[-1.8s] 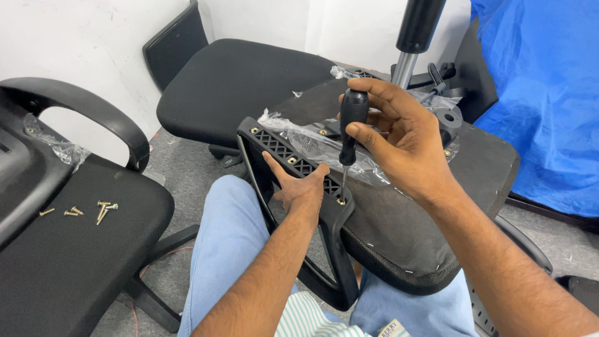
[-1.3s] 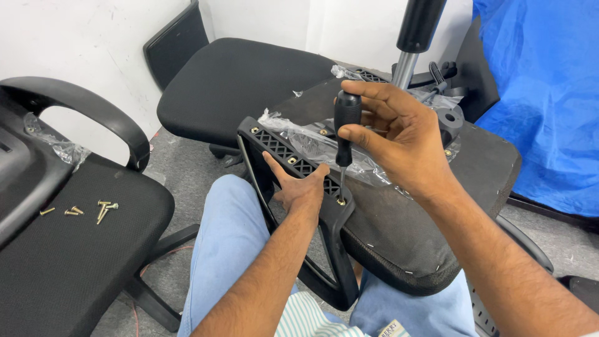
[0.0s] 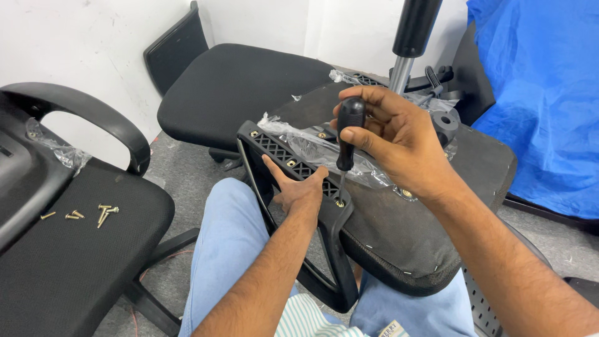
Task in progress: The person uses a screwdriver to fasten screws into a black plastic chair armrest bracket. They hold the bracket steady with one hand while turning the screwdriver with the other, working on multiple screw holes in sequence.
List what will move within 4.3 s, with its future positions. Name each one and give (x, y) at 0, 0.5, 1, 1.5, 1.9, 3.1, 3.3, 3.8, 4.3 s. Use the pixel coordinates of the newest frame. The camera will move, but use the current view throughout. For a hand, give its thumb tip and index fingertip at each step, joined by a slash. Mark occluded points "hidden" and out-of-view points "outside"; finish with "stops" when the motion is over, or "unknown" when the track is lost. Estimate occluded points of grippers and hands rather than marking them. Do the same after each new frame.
right hand: (345, 136)/(344, 97) (339, 131)/(347, 92) (344, 128)/(366, 91) (356, 141)/(350, 95) (350, 142)/(351, 96) (348, 145)/(344, 96) (347, 144)/(346, 93) (358, 138)/(359, 90) (351, 141)/(355, 91)

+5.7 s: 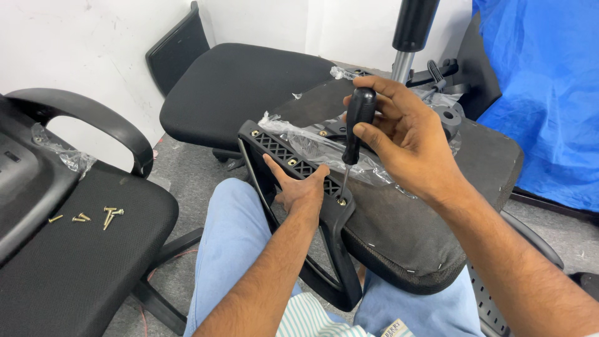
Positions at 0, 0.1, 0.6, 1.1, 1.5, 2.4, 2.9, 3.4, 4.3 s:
black-handled screwdriver: (356, 133) (354, 133) (346, 140) (345, 140) (346, 142) (356, 137) (357, 138) (356, 141) (353, 141)
right hand: (357, 129)/(357, 81) (354, 132)/(356, 86) (343, 142)/(345, 97) (343, 144)/(338, 95) (343, 144)/(343, 99) (356, 137)/(357, 91) (357, 135)/(358, 92) (355, 142)/(358, 96) (346, 141)/(357, 102)

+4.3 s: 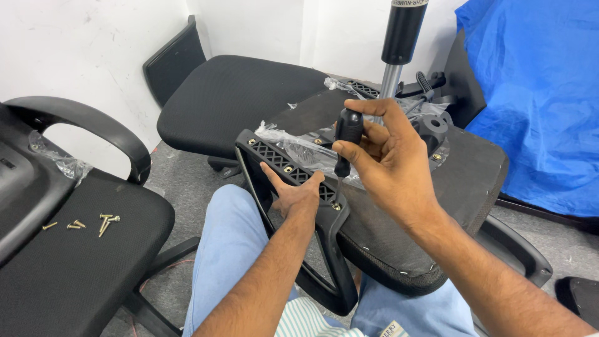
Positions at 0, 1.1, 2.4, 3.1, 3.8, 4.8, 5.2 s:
black-handled screwdriver: (346, 147) (369, 214) (329, 189) (327, 175) (327, 174) (330, 168) (320, 143)
black plastic armrest with lattice bracket: (310, 206) (304, 204) (296, 202) (293, 200) (291, 198) (292, 198) (300, 191)
brass screw: (103, 225) (103, 225) (103, 225) (95, 224) (89, 224) (203, 158) (276, 145)
black chair seat with gas lift: (413, 197) (402, 183) (399, 183) (390, 173) (391, 171) (394, 172) (398, 169)
left hand: (321, 175)/(261, 166) (294, 161)/(289, 173) (281, 172)/(282, 181) (127, 223)/(122, 218) (110, 231)/(99, 228) (232, 168)/(232, 162) (303, 160)/(302, 156)
right hand: (339, 147)/(350, 110) (339, 230)/(361, 194) (309, 202)/(323, 178) (309, 191)/(324, 179) (308, 190)/(322, 174) (315, 182)/(325, 183) (302, 157)/(309, 153)

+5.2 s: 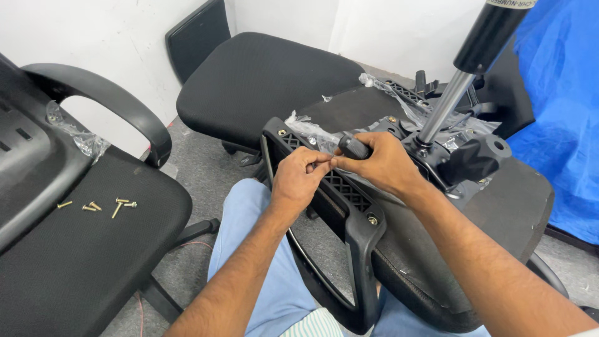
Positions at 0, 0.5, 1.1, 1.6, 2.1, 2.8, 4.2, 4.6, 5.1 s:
black-handled screwdriver: (356, 148) (346, 148) (343, 152) (349, 147) (347, 152) (342, 159) (335, 157) stops
brass screw: (331, 161) (326, 158) (327, 159) hidden hidden (327, 164) (325, 172) stops
black chair seat with gas lift: (435, 187) (435, 187) (428, 181) (422, 177) (426, 181) (425, 183) (435, 189) stops
left hand: (332, 164)/(330, 158) (313, 154)/(297, 145) (315, 147)/(311, 162) (311, 155)/(301, 163) (310, 161)/(302, 160) (307, 163)/(305, 163) (314, 162)/(311, 172) (318, 163)/(265, 130) (320, 163)/(307, 139)
right hand: (334, 162)/(341, 157) (336, 161)/(337, 155) (337, 166)/(335, 158) (339, 162)/(344, 157) (339, 165)/(334, 153) (331, 169)/(336, 162) (329, 174)/(333, 169) stops

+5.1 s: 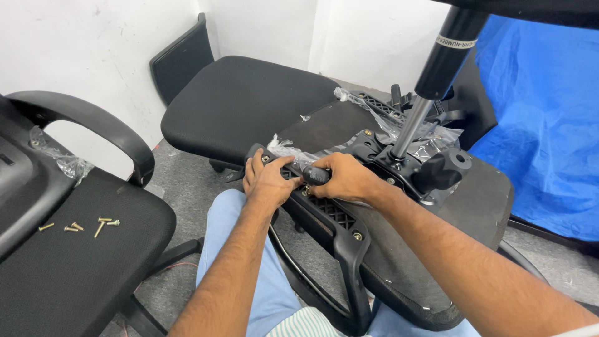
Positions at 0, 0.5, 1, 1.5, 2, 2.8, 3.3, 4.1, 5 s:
black-handled screwdriver: (316, 175) (313, 175) (318, 179) (313, 177) (316, 180) (319, 155) (330, 129) (331, 133) (315, 139)
left hand: (305, 182)/(292, 159) (305, 186)/(296, 164) (306, 184)/(296, 164) (305, 184)/(297, 164) (306, 183)/(296, 163) (305, 183)/(296, 163) (305, 187)/(296, 164) (305, 186)/(296, 165) (305, 185)/(307, 175)
right hand: (314, 194)/(314, 185) (309, 193)/(318, 185) (312, 195)/(310, 180) (310, 191)/(314, 182) (311, 194)/(308, 181) (317, 168)/(297, 139) (331, 133)/(325, 92) (343, 134)/(329, 101) (305, 146)/(308, 100)

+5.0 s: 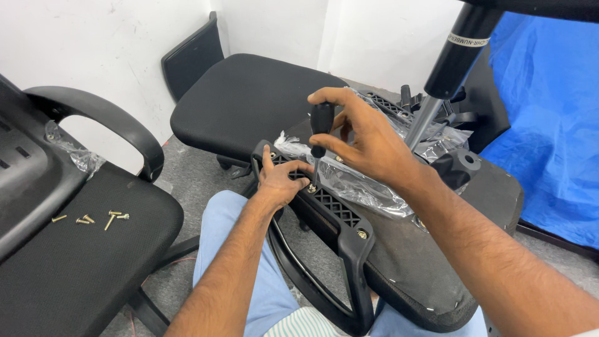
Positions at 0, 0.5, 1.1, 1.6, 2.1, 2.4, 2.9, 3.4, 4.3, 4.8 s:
left hand: (310, 183)/(312, 173) (309, 182)/(314, 179) (308, 183)/(314, 180) (313, 191)/(314, 184) stops
right hand: (310, 143)/(314, 97) (314, 139)/(320, 90) (311, 142)/(315, 94) (322, 140)/(318, 91) (311, 143)/(326, 94) (319, 147)/(327, 89) (312, 145)/(327, 94) (311, 149)/(319, 102) (313, 150)/(312, 96) (311, 151)/(315, 99)

